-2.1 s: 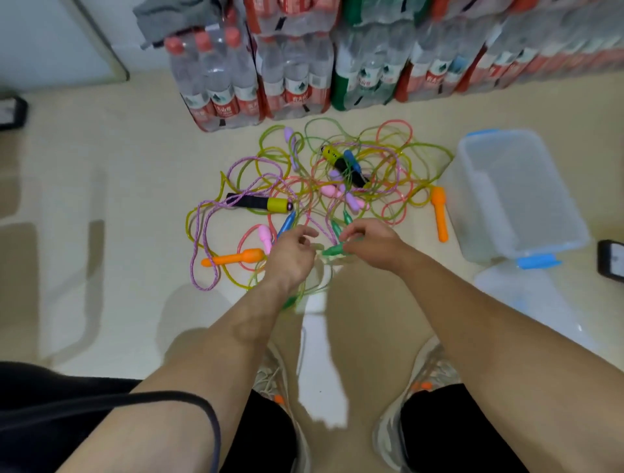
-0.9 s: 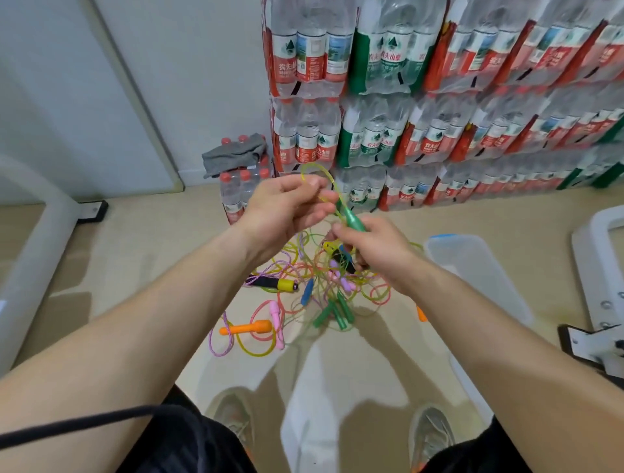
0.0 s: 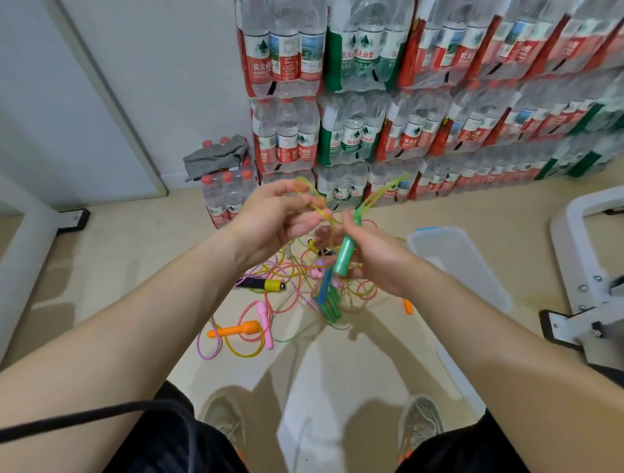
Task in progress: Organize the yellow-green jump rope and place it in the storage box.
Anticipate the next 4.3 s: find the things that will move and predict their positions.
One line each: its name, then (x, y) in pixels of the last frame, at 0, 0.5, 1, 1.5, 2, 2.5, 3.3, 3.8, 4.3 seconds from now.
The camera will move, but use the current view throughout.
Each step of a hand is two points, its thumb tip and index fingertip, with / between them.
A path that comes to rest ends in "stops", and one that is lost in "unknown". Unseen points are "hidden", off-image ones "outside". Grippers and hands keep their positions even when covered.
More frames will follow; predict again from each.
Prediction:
yellow-green jump rope with green handles: (347, 246) (368, 217) (374, 207) (356, 233) (373, 218) (352, 250) (398, 201) (354, 227) (396, 211)
left hand: (307, 202)/(309, 189) (317, 253)/(329, 237) (331, 248)/(334, 258) (297, 186)/(307, 192) (345, 252)/(352, 248) (291, 184)/(307, 187) (329, 236)/(331, 248) (290, 169)/(305, 183) (328, 248)/(333, 260)
right hand: (338, 212)/(317, 236) (346, 198)/(337, 203) (356, 175)/(339, 182) (332, 237)/(327, 239) (351, 190)/(347, 197) (329, 253)/(318, 256) (396, 161)/(376, 168) (329, 232)/(325, 242) (382, 175)/(367, 183)

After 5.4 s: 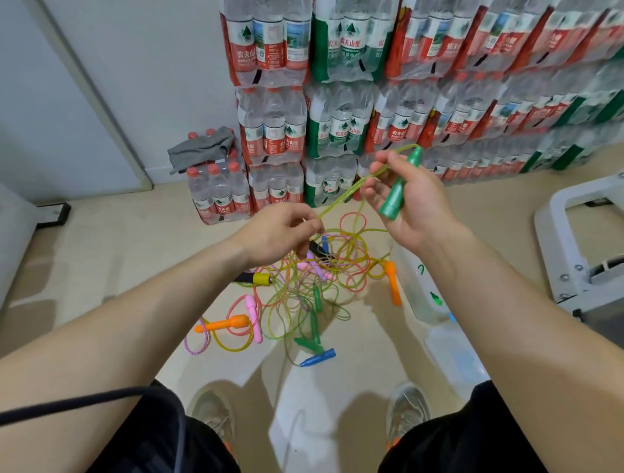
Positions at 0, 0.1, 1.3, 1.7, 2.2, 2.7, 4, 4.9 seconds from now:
yellow-green jump rope with green handles: (396, 193) (396, 194) (383, 210) (267, 251) (316, 260) (303, 274) (292, 284) (304, 248)
left hand: (320, 222)/(321, 233) (313, 211)/(316, 226) (318, 274)/(313, 284) (281, 204)/(292, 209) (303, 217)/(320, 233) (315, 235)/(329, 247) (322, 256)/(329, 271) (309, 213)/(320, 211)
right hand: (385, 154)/(376, 158) (386, 155)/(377, 158) (363, 180)/(359, 182) (380, 204)/(371, 226) (318, 233)/(313, 242) (301, 247)/(324, 268) (329, 223)/(350, 236) (317, 232)/(317, 251)

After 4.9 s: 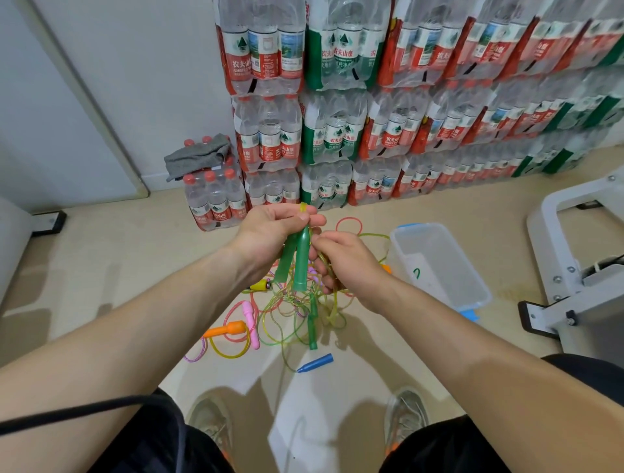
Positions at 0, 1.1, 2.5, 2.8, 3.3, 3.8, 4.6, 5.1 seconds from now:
yellow-green jump rope with green handles: (299, 254) (302, 234) (301, 252) (305, 261) (306, 265) (307, 262) stops
left hand: (304, 219)/(315, 217) (298, 213)/(306, 206) (297, 240)/(318, 215) (303, 250)/(328, 231) (306, 254)/(330, 237) (316, 238)/(327, 234) (314, 232)/(315, 223) (307, 234)/(318, 215)
right hand: (313, 238)/(312, 257) (290, 276)/(294, 268) (332, 228)/(330, 229) (346, 227)/(332, 220) (329, 231)/(328, 232) (327, 229)/(327, 238) (336, 235)/(339, 249) (328, 237)/(319, 222)

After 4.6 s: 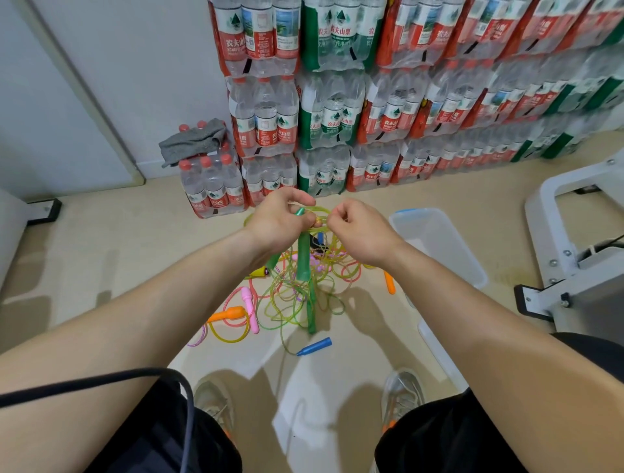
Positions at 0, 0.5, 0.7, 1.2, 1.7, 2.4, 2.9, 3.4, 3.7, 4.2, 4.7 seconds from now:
yellow-green jump rope with green handles: (304, 244) (306, 240) (305, 239) (309, 238) (311, 247) (298, 236) (289, 228) (283, 224) (284, 226) (273, 225) (301, 236)
left hand: (311, 215)/(312, 205) (305, 216)/(315, 197) (306, 215)/(316, 204) (311, 208)/(316, 203) (317, 219)/(328, 215) (301, 214)/(309, 209) (287, 201)/(295, 199) (283, 198)/(291, 193) (285, 198)/(293, 194) (272, 196)/(282, 194) (305, 202)/(313, 200)
right hand: (333, 216)/(336, 230) (325, 219)/(316, 204) (315, 219)/(317, 208) (326, 213)/(325, 213) (333, 214)/(332, 216) (328, 222)/(327, 201) (335, 219)/(334, 193) (363, 195)/(355, 206) (365, 193)/(361, 200) (362, 222)/(364, 200) (315, 237)/(308, 215)

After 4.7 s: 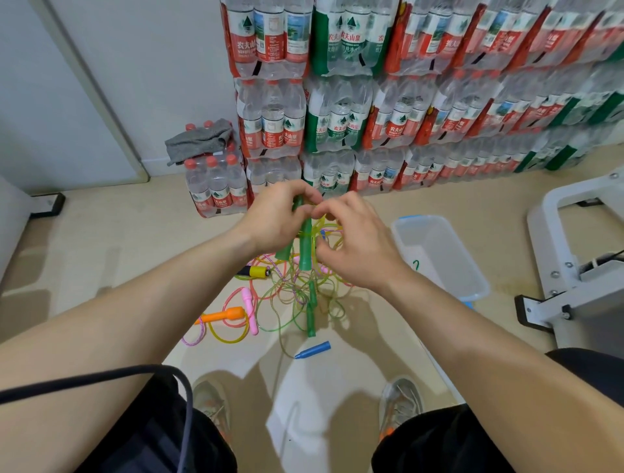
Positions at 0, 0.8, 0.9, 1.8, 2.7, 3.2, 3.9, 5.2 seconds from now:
yellow-green jump rope with green handles: (306, 239) (311, 247) (313, 249) (283, 227) (305, 243) (287, 226) (298, 239) (316, 231)
left hand: (311, 205)/(319, 203) (318, 218)/(328, 218) (320, 221)/(330, 223) (274, 215)/(286, 208) (313, 207)/(322, 204) (281, 208)/(289, 204) (306, 205)/(317, 201) (314, 204)/(315, 187)
right hand: (320, 240)/(314, 218) (326, 245)/(327, 225) (329, 243)/(330, 226) (385, 201)/(385, 207) (318, 230)/(325, 229) (363, 208)/(358, 234) (345, 241)/(323, 243) (314, 225)/(328, 254)

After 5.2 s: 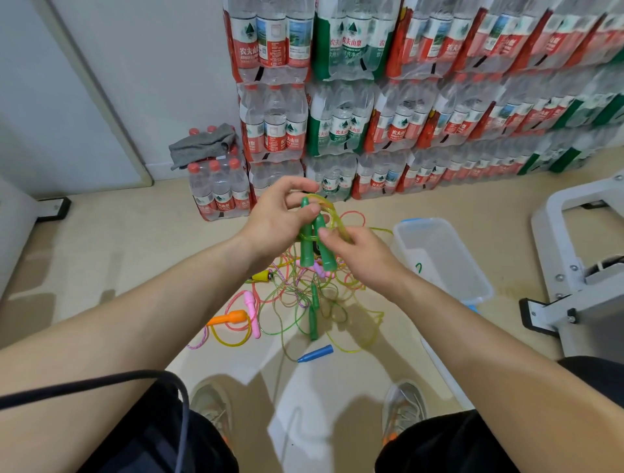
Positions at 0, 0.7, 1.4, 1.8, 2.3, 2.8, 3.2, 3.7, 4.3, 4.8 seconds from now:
yellow-green jump rope with green handles: (317, 234) (327, 232) (321, 252) (317, 257) (325, 258) (329, 265) (328, 261) (332, 264) (329, 259) (335, 265)
left hand: (315, 208)/(317, 191) (324, 210)/(324, 207) (327, 232)/(324, 233) (321, 238)/(314, 238) (327, 239)/(323, 238) (331, 245)/(324, 245) (329, 240)/(319, 239) (330, 232)/(322, 233) (327, 235)/(317, 235) (331, 246)/(327, 245)
right hand: (315, 229)/(330, 258) (316, 240)/(312, 252) (309, 253)/(314, 261) (329, 227)/(357, 247) (363, 234)/(357, 245) (337, 236)/(349, 245) (333, 263)/(344, 242) (322, 248)/(353, 249) (333, 242)/(347, 243) (362, 239)/(349, 242)

